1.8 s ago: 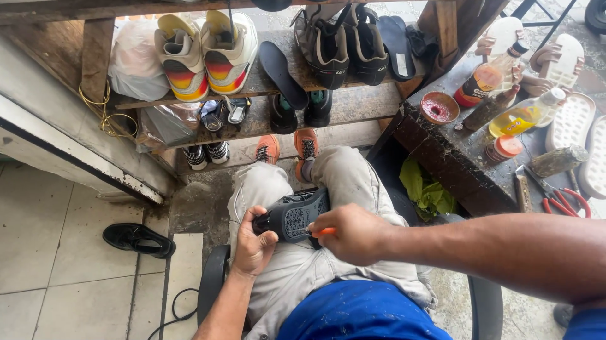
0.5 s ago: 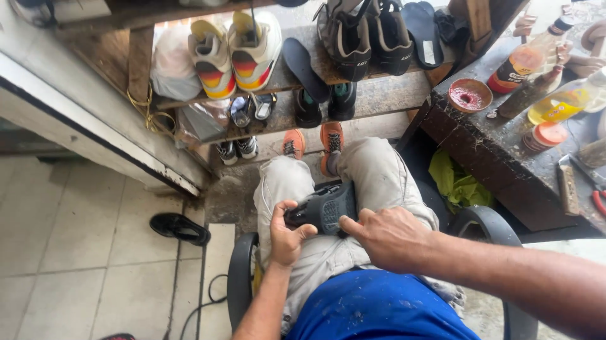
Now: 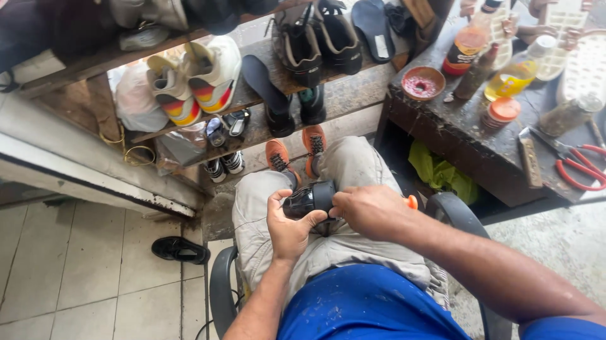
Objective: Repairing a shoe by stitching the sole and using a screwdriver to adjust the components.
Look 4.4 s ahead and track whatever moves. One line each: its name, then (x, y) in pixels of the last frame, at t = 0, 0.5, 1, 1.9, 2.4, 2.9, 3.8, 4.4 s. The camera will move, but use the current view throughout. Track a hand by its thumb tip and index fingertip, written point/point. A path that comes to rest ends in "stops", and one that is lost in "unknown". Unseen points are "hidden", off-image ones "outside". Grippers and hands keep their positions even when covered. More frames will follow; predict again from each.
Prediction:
black lace-up shoe: (311, 201) (328, 183) (349, 179) (350, 185) (352, 185) (348, 186) (349, 190) (335, 204)
orange-handled stitching awl: (407, 202) (430, 191) hidden hidden hidden hidden hidden hidden
left hand: (324, 213)/(288, 193) (345, 190)/(308, 171) (276, 209)/(277, 213) (218, 199)/(222, 195) (319, 208)/(329, 186) (345, 203)/(352, 192) (355, 220)/(334, 208) (344, 226)/(320, 221)
right hand: (333, 212)/(346, 211) (358, 194)/(357, 192) (380, 182)/(383, 183) (387, 188)/(387, 186) (384, 188)/(386, 187) (382, 191)/(393, 198) (387, 195)/(388, 196) (378, 222)/(375, 219)

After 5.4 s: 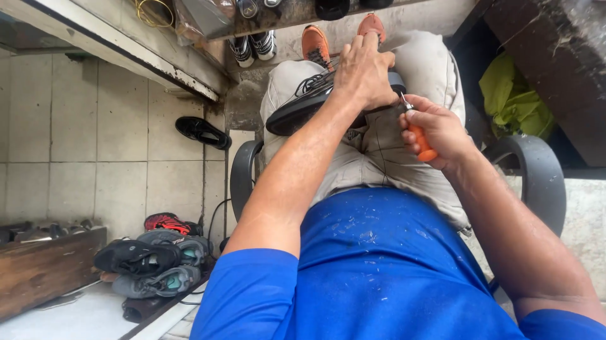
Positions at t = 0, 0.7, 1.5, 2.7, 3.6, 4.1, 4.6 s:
black lace-up shoe: (327, 104) (329, 105) (329, 104) (332, 105) (339, 101) (361, 75) (338, 101)
orange-handled stitching awl: (419, 139) (413, 118) (413, 120) (426, 147) (420, 183) (413, 187) (403, 180)
left hand: (390, 90)/(390, 71) (395, 105)/(396, 86) (393, 107)/(397, 87) (402, 118)/(404, 86) (392, 101)/(395, 57) (355, 65)/(322, 10) (318, 94)/(284, 65)
right hand: (408, 116)/(402, 102) (416, 152)/(416, 113) (410, 156)/(418, 119) (421, 159)/(428, 126) (427, 194)/(418, 160) (413, 189)/(408, 184) (413, 185)/(399, 166)

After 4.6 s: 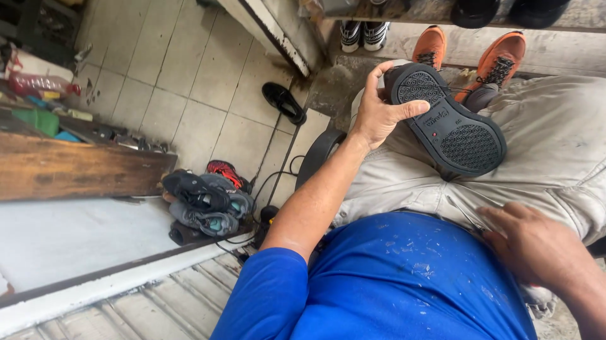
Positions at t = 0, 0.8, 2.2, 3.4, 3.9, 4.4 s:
black lace-up shoe: (445, 121) (428, 123) (454, 115) (480, 117) (469, 120) (469, 120)
orange-handled stitching awl: (483, 229) (505, 254) stops
thin dark stitching thread: hidden (447, 94) (512, 95) (533, 89) (534, 112) hidden
left hand: (425, 107)/(400, 66) (424, 116)/(390, 72) (451, 124)/(441, 54) (495, 50)/(493, 52) (403, 112)/(413, 105) (512, 55)/(496, 46)
right hand: (488, 237)/(479, 210) (447, 93)/(465, 88) (543, 85)/(586, 87) (584, 83)/outside (532, 149)/(556, 135) (435, 177)/(438, 144)

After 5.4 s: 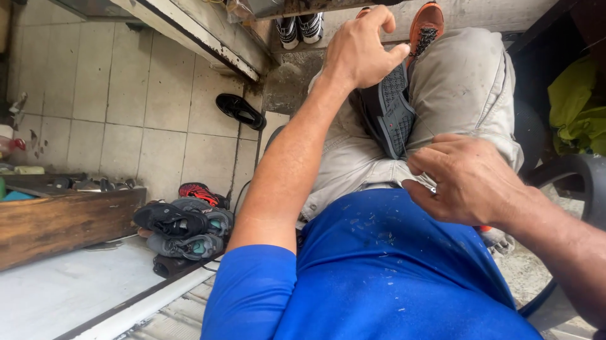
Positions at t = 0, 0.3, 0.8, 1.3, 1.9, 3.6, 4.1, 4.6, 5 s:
black lace-up shoe: (386, 109) (382, 106) (388, 93) (388, 93) (388, 93) (388, 93) (381, 102) (372, 110) (371, 111)
orange-handled stitching awl: (483, 228) (483, 228) (483, 228) (483, 228) (483, 228) (483, 228) (455, 200) (482, 177) (417, 142)
left hand: (402, 52)/(385, 39) (392, 46)/(372, 42) (335, 26)/(335, 29) (236, 85)/(231, 79) (377, 87)/(367, 87) (382, 105)/(346, 54) (368, 94)/(356, 57) (340, 106)/(334, 70) (340, 109)/(334, 72)
right hand: (407, 184)/(425, 179) (425, 93)/(437, 71) (503, 80)/(535, 57) (534, 44)/(549, 13) (463, 85)/(464, 92) unknown

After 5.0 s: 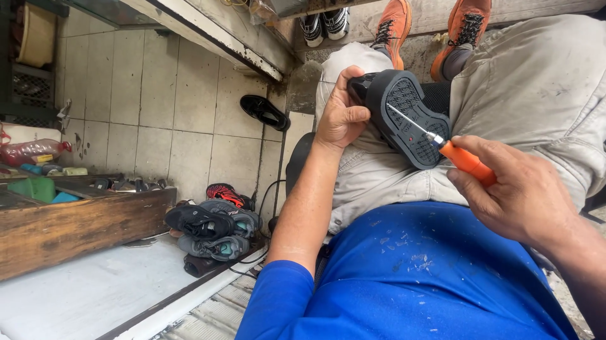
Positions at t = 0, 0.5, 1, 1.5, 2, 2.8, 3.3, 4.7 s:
black lace-up shoe: (402, 115) (400, 115) (396, 115) (387, 120) (384, 116) (378, 107) (374, 105) (371, 112)
orange-handled stitching awl: (458, 158) (457, 157) (447, 161) (475, 142) (475, 124) (442, 116) (424, 121) (417, 122)
left hand: (368, 113)/(361, 74) (368, 113)/(361, 74) (370, 111)/(362, 75) (384, 115)/(370, 85) (392, 117)/(375, 86) (387, 123)/(375, 94) (383, 126)/(372, 96) (378, 126)/(368, 97)
right hand: (456, 175)/(458, 140) (455, 175)/(456, 141) (446, 173)/(446, 141) (490, 155)/(471, 131) (490, 130)/(471, 113) (470, 128)/(449, 115) (445, 131)/(432, 122) (429, 130)/(420, 118)

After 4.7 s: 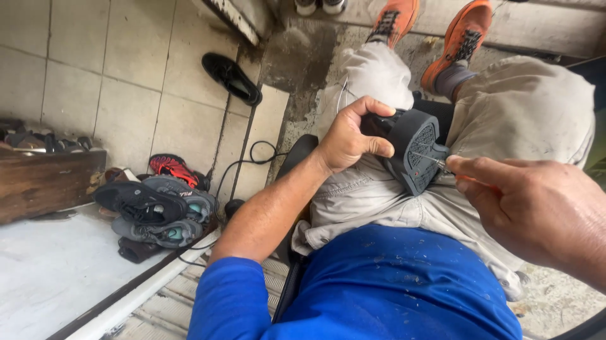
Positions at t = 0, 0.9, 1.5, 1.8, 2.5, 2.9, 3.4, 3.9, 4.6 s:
black lace-up shoe: (409, 149) (411, 145) (410, 147) (409, 150) (447, 144) (486, 145) (500, 156) stops
orange-handled stitching awl: (456, 172) (472, 173) (465, 172) (457, 174) (594, 208) outside outside outside outside
left hand: (394, 150)/(388, 114) (394, 153)/(389, 118) (392, 155)/(390, 119) (394, 154)/(390, 118) (450, 142)/(449, 76) (479, 121)/(492, 62) (512, 144)/(520, 80) (528, 139)/(531, 82) (350, 71)/(342, 69)
right hand: (464, 182)/(451, 161) (482, 191)/(460, 164) (466, 187)/(450, 168) (465, 196)/(444, 163) (469, 162)/(484, 165) (538, 152)/(557, 148) (566, 166)/(561, 166) (567, 159)/(568, 162) (559, 156)/(558, 158)

